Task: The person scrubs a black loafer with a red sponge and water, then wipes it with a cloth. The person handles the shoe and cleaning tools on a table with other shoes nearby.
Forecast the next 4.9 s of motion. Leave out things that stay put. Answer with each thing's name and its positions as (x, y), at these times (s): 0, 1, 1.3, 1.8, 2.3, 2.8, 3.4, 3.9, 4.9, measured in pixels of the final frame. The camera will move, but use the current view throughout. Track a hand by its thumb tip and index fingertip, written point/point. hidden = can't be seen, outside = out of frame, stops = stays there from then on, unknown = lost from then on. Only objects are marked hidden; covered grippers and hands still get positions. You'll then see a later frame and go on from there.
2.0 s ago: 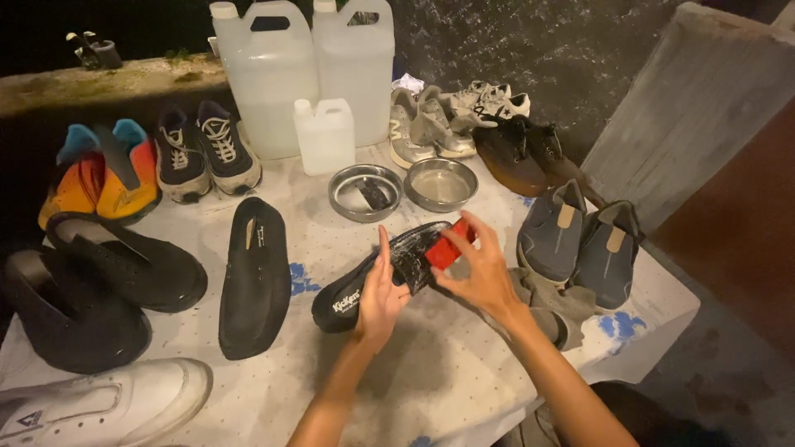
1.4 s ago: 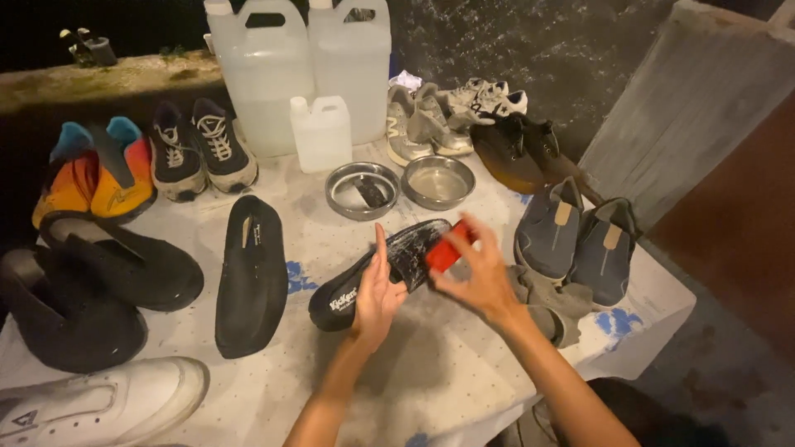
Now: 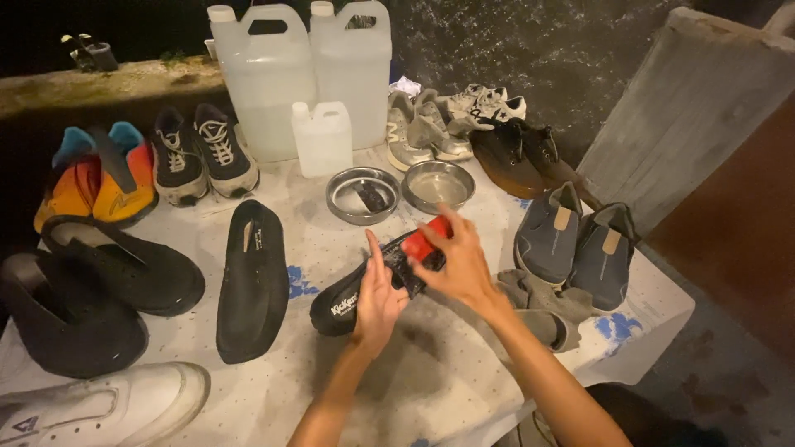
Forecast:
black Kickers loafer: (376, 279) (377, 277) (378, 279) (379, 279) (380, 279) (383, 280) (382, 280) (382, 275) (378, 304)
red sponge: (426, 238) (425, 253) (435, 260) (429, 278) (466, 252) (390, 190) (352, 197) stops
gray cloth: (544, 309) (544, 309) (544, 309) (544, 309) (544, 309) (544, 309) (544, 309) (544, 309) (432, 271)
left hand: (372, 260)/(368, 233) (355, 255)/(361, 230) (352, 258)/(359, 234) (351, 259)/(360, 235) (354, 258)/(366, 231) (362, 261)/(367, 235) (351, 254)/(359, 231) (336, 248)/(356, 224) (347, 251)/(367, 238)
right hand: (411, 260)/(420, 224) (410, 279)/(420, 239) (416, 287)/(430, 247) (412, 303)/(426, 260) (457, 265)/(466, 236) (382, 212)/(381, 172) (364, 212)/(337, 193) (468, 260)/(469, 233) (416, 269)/(418, 263)

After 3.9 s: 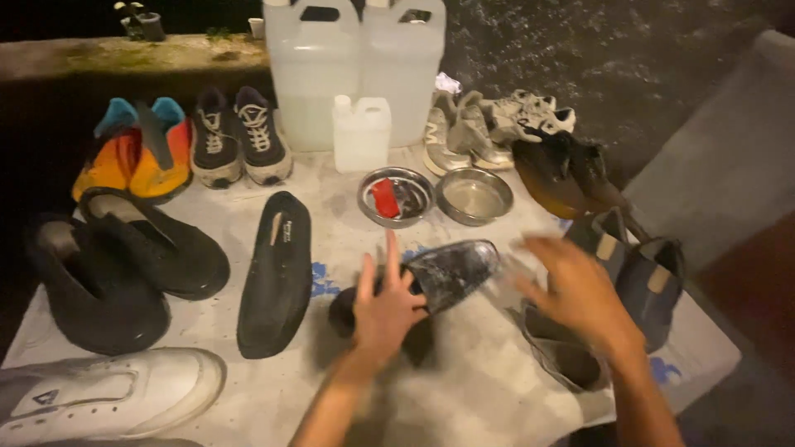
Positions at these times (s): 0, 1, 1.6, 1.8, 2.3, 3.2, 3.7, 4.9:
black Kickers loafer: (414, 287) (407, 317) (421, 313) (421, 309) (422, 310) (421, 304) (418, 303) (427, 311)
gray cloth: (562, 345) (464, 295) (447, 300) (457, 322) (443, 297) (443, 307) (500, 306) (523, 292)
left hand: (370, 253)/(391, 230) (382, 260)/(401, 244) (362, 284)/(398, 253) (352, 281)/(392, 252) (349, 273)/(402, 247) (358, 254)/(404, 242) (367, 231)/(403, 236) (447, 264)/(426, 233)
right hand: (507, 282)/(511, 253) (452, 287)/(455, 281) (420, 332)/(417, 311) (439, 349)/(437, 336) (407, 333)/(412, 293) (430, 340)/(419, 311) (483, 310)/(473, 289) (512, 282)/(514, 274)

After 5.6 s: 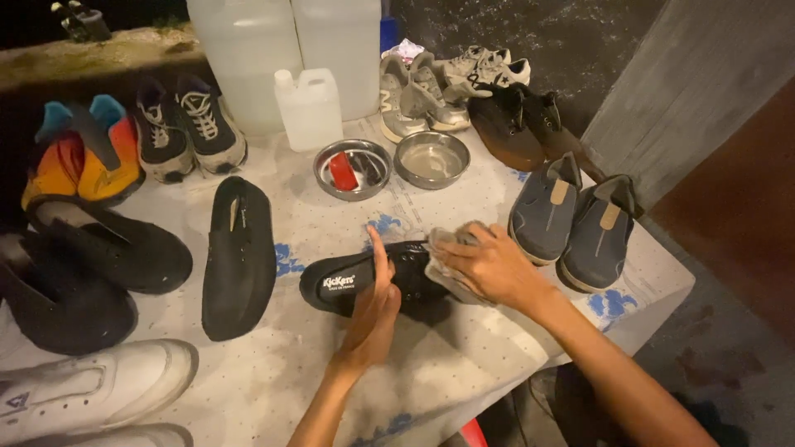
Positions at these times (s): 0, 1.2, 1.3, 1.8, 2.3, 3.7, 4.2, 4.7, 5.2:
black Kickers loafer: (388, 276) (386, 284) (387, 280) (391, 279) (396, 276) (385, 304) (355, 284) stops
gray cloth: (457, 263) (433, 277) (450, 272) (424, 261) (485, 274) (433, 321) (390, 275) (394, 283) (392, 285)
left hand: (392, 286)/(371, 228) (393, 323)/(377, 249) (399, 322)/(384, 247) (409, 318)/(383, 248) (422, 289)/(362, 230) (413, 273)/(402, 223) (376, 257)/(369, 209) (373, 247)/(361, 207) (375, 246)/(363, 206)
right hand: (446, 270)/(435, 254) (427, 271)/(409, 251) (439, 260)/(431, 242) (407, 263)/(422, 233) (469, 251)/(469, 225) (450, 335)/(421, 323) (390, 280)/(389, 272) (391, 285)/(378, 271) (391, 289)/(386, 285)

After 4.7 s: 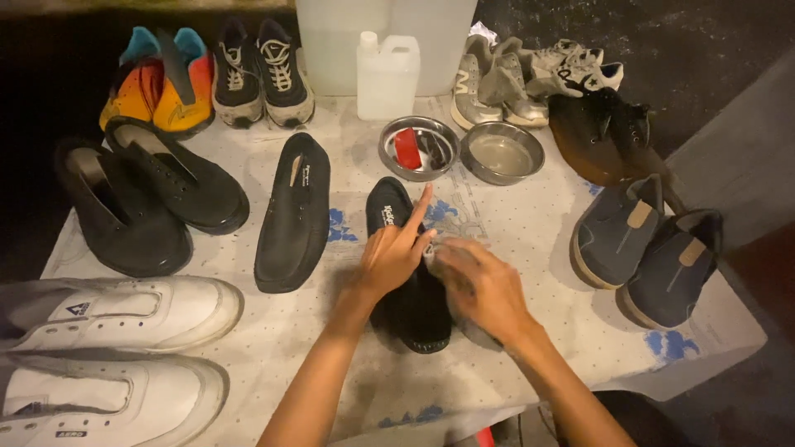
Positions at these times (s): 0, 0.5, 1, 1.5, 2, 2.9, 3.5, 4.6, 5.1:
black Kickers loafer: (406, 266) (408, 268) (405, 266) (408, 272) (405, 271) (403, 271) (407, 273) (403, 268) (422, 258)
gray cloth: (450, 273) (445, 275) (457, 293) (457, 274) (474, 298) (441, 286) (451, 291) (425, 340) (488, 347)
left hand: (433, 232)/(428, 189) (435, 231)/(430, 188) (435, 241)/(428, 187) (438, 249)/(442, 204) (438, 255)/(437, 196) (433, 255)/(431, 201) (446, 260)/(449, 220) (446, 259)/(458, 221) (455, 241)/(451, 206)
right hand: (446, 274)/(436, 258) (443, 279)/(438, 273) (452, 279)/(440, 270) (461, 271)/(457, 271) (457, 292)/(454, 286) (430, 278)/(433, 278) (444, 297)/(432, 295) (432, 346)/(405, 341) (432, 355)/(467, 303)

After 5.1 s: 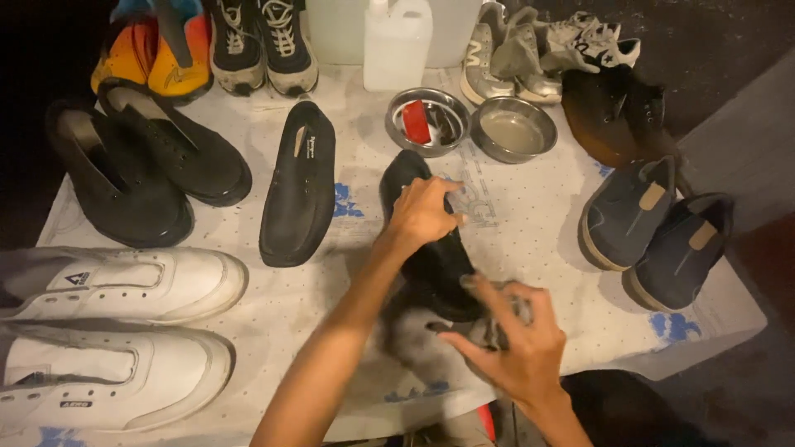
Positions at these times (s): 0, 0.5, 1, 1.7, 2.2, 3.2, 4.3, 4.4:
black Kickers loafer: (430, 236) (448, 232) (458, 227) (454, 228) (447, 224) (450, 193) (452, 242) (449, 246)
gray cloth: (499, 325) (550, 276) (578, 293) (573, 282) (525, 253) (566, 243) (586, 265) (480, 267)
left hand: (465, 219)/(461, 183) (451, 282)/(484, 196) (473, 262)/(476, 196) (479, 268)/(503, 195) (474, 260)/(496, 199) (503, 251)/(469, 208) (476, 287)/(386, 160) (462, 281)/(409, 169)
right hand: (441, 332)/(479, 281) (495, 271)/(524, 246) (548, 282)/(569, 238) (554, 287)/(543, 276) (508, 271)/(496, 261) (494, 243)/(526, 219) (596, 313)/(554, 209) (470, 330)/(468, 234)

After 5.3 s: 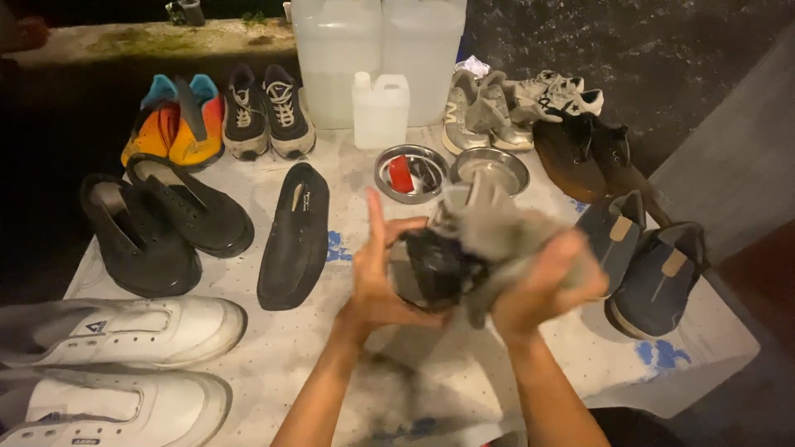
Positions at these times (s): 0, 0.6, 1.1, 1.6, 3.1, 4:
black Kickers loafer: (429, 266) (424, 252) (363, 180) (367, 177) (372, 239) (387, 229)
gray cloth: (507, 242) (490, 178) (417, 227) (443, 237) (524, 286) (467, 273)
left hand: (458, 311)/(364, 189) (423, 267)/(320, 163) (320, 147)/(274, 122) (299, 152)/(259, 126) (302, 197)/(230, 136) (326, 181)/(364, 165)
right hand: (516, 267)/(496, 256) (518, 220)/(509, 195) (432, 257)/(391, 237) (401, 281)/(407, 230) (529, 280)/(508, 213) (493, 253)/(471, 267)

